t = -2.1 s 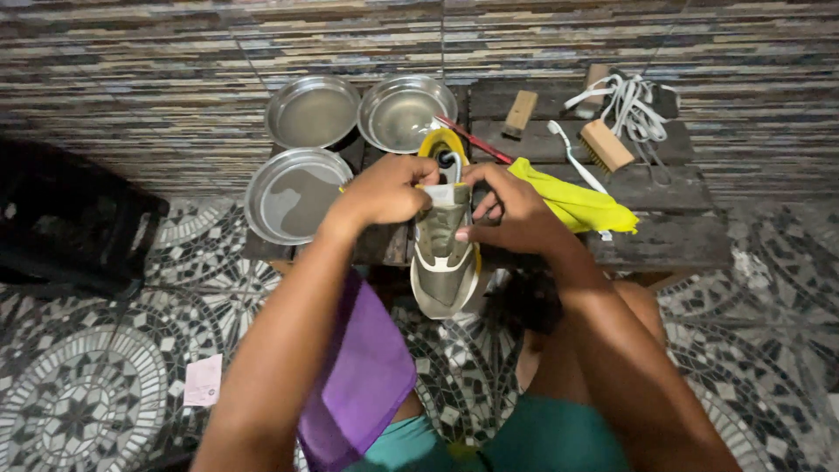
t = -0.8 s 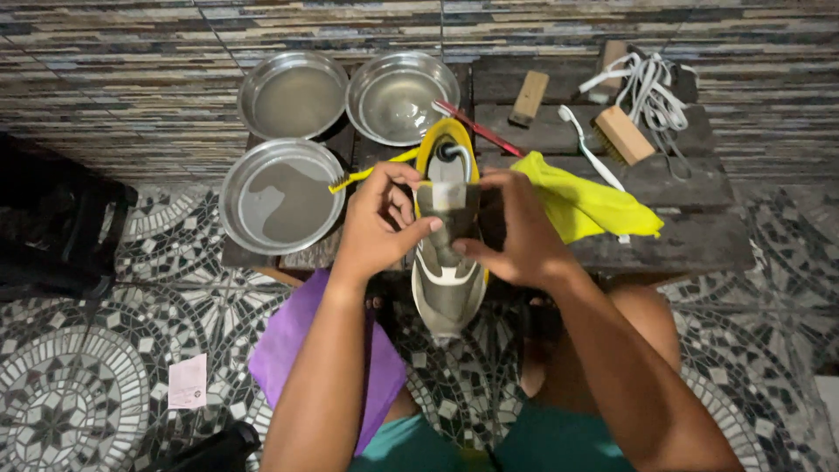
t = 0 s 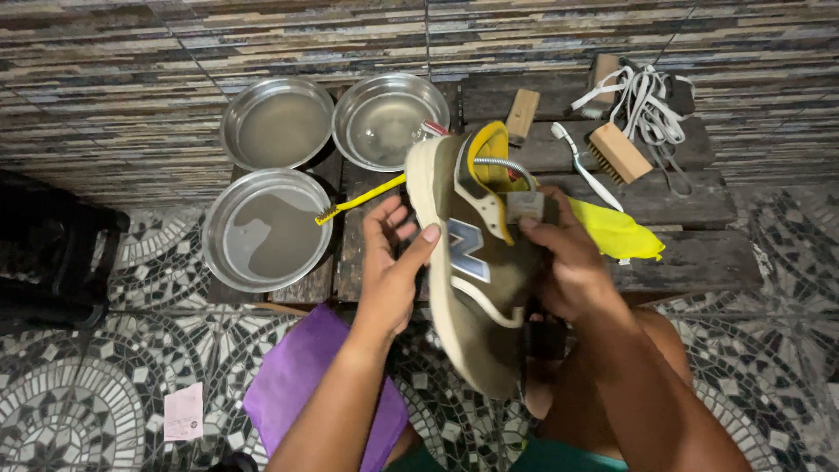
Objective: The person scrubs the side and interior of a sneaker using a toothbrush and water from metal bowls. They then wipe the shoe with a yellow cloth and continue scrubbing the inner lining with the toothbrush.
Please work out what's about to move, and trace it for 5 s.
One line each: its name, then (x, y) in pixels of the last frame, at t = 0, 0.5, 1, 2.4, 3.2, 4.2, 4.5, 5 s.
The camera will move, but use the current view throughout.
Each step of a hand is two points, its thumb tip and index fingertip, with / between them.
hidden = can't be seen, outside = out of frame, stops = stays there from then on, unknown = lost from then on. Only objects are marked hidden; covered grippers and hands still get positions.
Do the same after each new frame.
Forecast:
olive and yellow sneaker: (478, 256) (435, 260) (407, 263) (387, 271) (439, 260) (430, 274) stops
left hand: (432, 224)/(399, 200) (383, 219)/(418, 212) (358, 217)/(426, 194) (334, 226)/(418, 192) (387, 239)/(384, 217) (398, 217)/(425, 182) (407, 219)/(430, 169) (436, 235)/(431, 164)
right hand: (522, 218)/(532, 187) (517, 252)/(496, 183) (458, 329)/(445, 246) (438, 401)/(411, 374) (480, 350)/(481, 265) (433, 275)/(444, 234) (440, 273)/(460, 212) (426, 294)/(425, 213)

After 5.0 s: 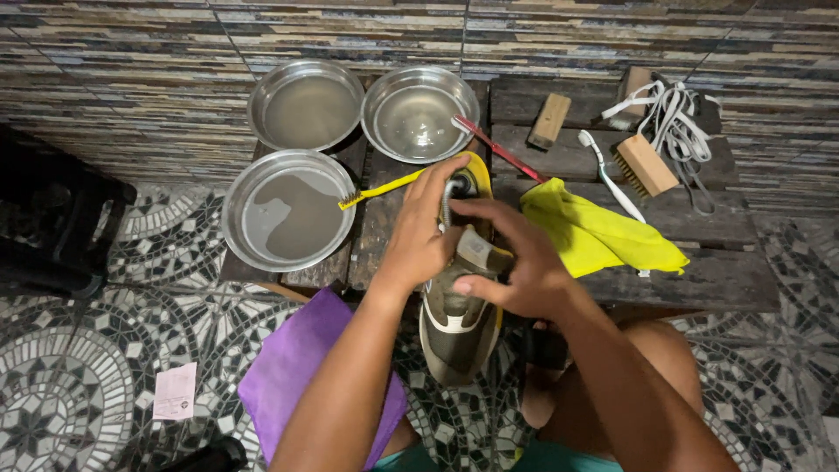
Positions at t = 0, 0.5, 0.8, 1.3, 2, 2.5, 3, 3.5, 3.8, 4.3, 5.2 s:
olive and yellow sneaker: (458, 269) (461, 269) (464, 270) (465, 270) (467, 272) (465, 276) (468, 276) (467, 278) (460, 279) (457, 285) (459, 286)
red toothbrush: (498, 149) (498, 149) (498, 149) (498, 149) (498, 149) (498, 149) (498, 149) (488, 143) (484, 138) (460, 115) (456, 98)
left hand: (464, 230)/(468, 157) (459, 230)/(455, 210) (452, 272)/(444, 257) (456, 304)/(458, 269) (470, 299)/(433, 289) (464, 294)/(444, 295) (461, 266)/(456, 259) (435, 196)/(437, 194) (442, 225)/(448, 217) (439, 228)/(449, 221) (432, 227)/(446, 216)
right hand: (454, 287)/(460, 205) (468, 299)/(478, 234) (475, 306)/(478, 249) (481, 280)/(479, 256) (473, 301)/(477, 273) (489, 275)/(479, 266) (517, 233)/(512, 230) (512, 148)/(511, 137) (507, 154)/(511, 145) (482, 123)/(478, 110) (478, 123)/(486, 123)

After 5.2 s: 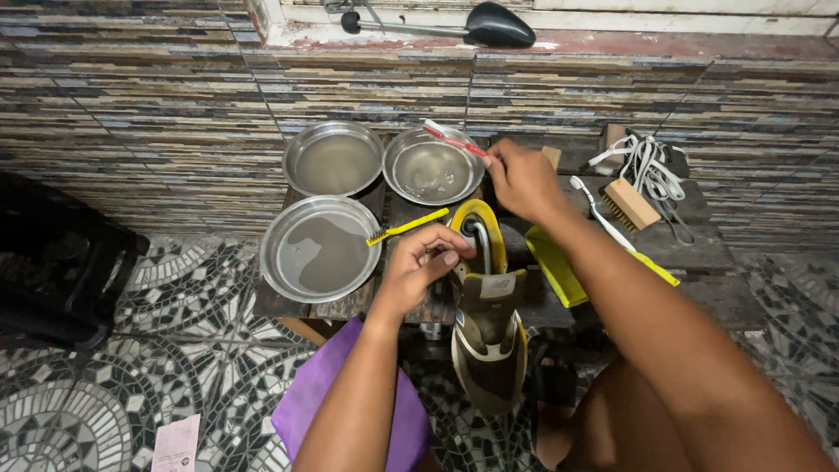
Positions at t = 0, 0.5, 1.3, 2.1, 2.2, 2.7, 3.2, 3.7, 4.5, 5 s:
red toothbrush: (475, 149) (480, 183) (490, 165) (490, 163) (488, 171) (491, 185) (527, 173) (621, 257) (587, 243) (593, 249)
left hand: (460, 254)/(471, 245) (460, 255)/(470, 244) (458, 254)/(471, 245) (459, 253)/(472, 245) (457, 255)/(470, 247) (450, 265)/(474, 252) (482, 273)/(489, 272) (477, 270)/(490, 277) (476, 272)/(464, 302) (469, 275)/(476, 286)
right hand: (489, 171)/(494, 171) (496, 193)/(504, 208) (504, 172)/(505, 199) (506, 179)/(500, 196) (504, 190)/(503, 209) (507, 187)/(505, 205) (544, 200)/(539, 185) (652, 240)/(644, 239) (577, 247)/(608, 239) (578, 247)/(607, 242)

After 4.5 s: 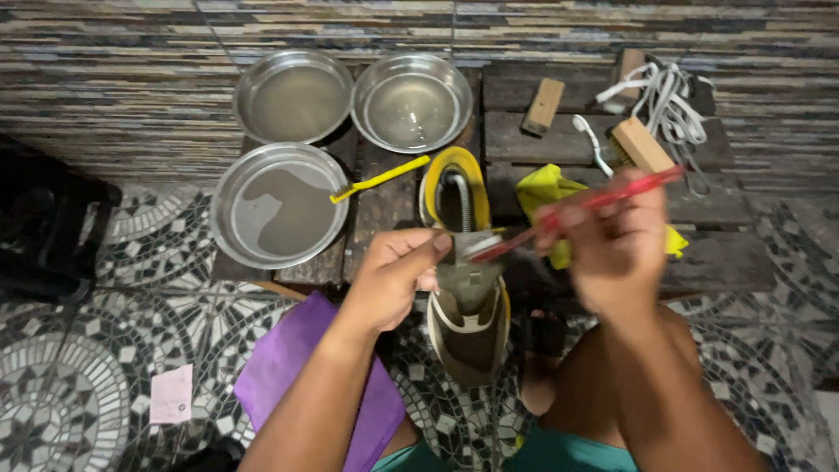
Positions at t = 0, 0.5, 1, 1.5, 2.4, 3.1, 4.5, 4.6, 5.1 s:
red toothbrush: (577, 212) (582, 220) (548, 232) (570, 212) (554, 222) (573, 211) (551, 219) (572, 206) (547, 217)
left hand: (447, 243)/(432, 279) (441, 244)/(450, 256) (445, 244)/(452, 260) (449, 249)/(463, 257) (448, 249)/(468, 250) (444, 247)/(467, 239) (458, 244)/(484, 229) (452, 245)/(473, 230) (462, 245)/(489, 228)
right hand: (566, 213)/(604, 203) (567, 213)/(603, 207) (547, 217)/(580, 223) (574, 204)/(604, 206) (564, 205)/(590, 197) (572, 201)/(601, 190) (553, 208)/(583, 201) (573, 199)/(599, 193) (556, 202)/(583, 198)

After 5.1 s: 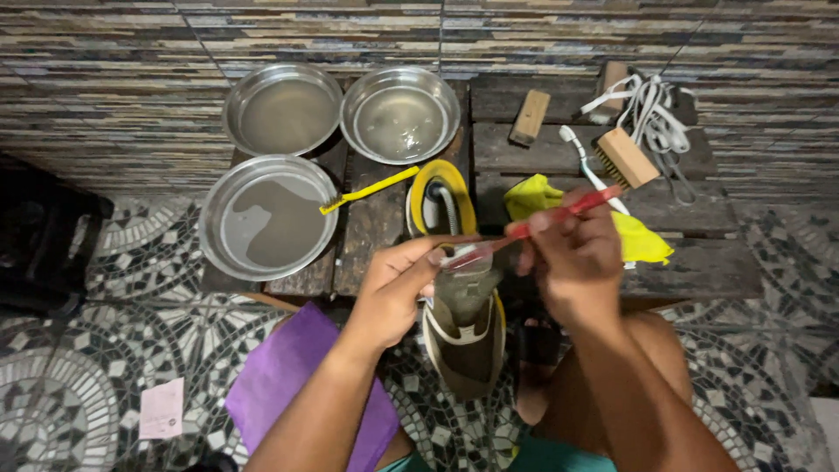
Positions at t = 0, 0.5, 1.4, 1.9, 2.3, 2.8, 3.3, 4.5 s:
red toothbrush: (534, 227) (551, 218) (553, 209) (568, 213) (548, 212) (566, 212) (538, 224) (548, 216)
left hand: (448, 255)/(475, 238) (441, 255)/(462, 242) (445, 256)/(465, 240) (445, 253)/(468, 241) (443, 249)/(460, 236) (438, 251)/(452, 236) (432, 252)/(447, 239) (440, 251)/(457, 237)
right hand: (541, 212)/(568, 208) (556, 209)/(585, 204) (560, 204)/(589, 190) (560, 205)/(587, 193) (554, 205)/(580, 191) (565, 202)/(591, 189) (546, 211)/(572, 208) (552, 206)/(576, 196)

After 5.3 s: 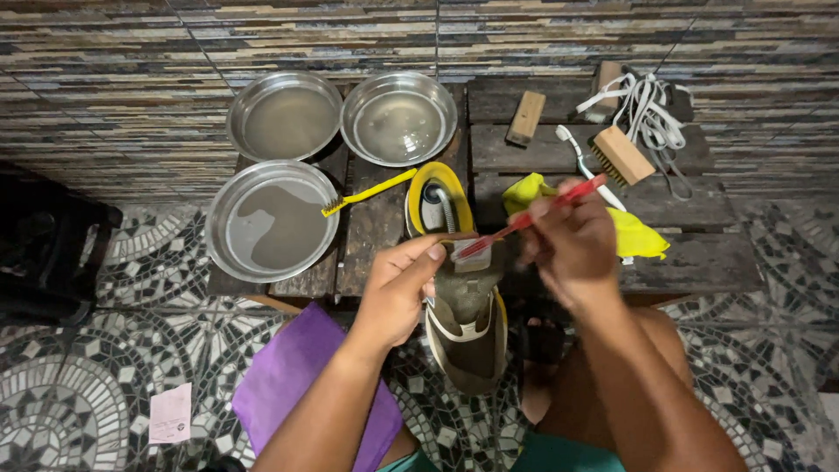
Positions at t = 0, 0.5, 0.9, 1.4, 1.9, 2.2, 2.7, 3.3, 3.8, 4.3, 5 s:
red toothbrush: (532, 216) (533, 218) (552, 209) (531, 220) (548, 207) (551, 209) (545, 223) (545, 223) (538, 221) (563, 211) (545, 211)
right hand: (536, 204)/(562, 195) (541, 202)/(565, 192) (554, 198)/(577, 187) (540, 208)/(562, 193) (550, 200)/(573, 188) (549, 203)/(572, 192) (538, 215)/(568, 207) (539, 217)/(569, 206) (542, 211)/(570, 198) (552, 203)/(585, 192) (544, 206)/(575, 195)

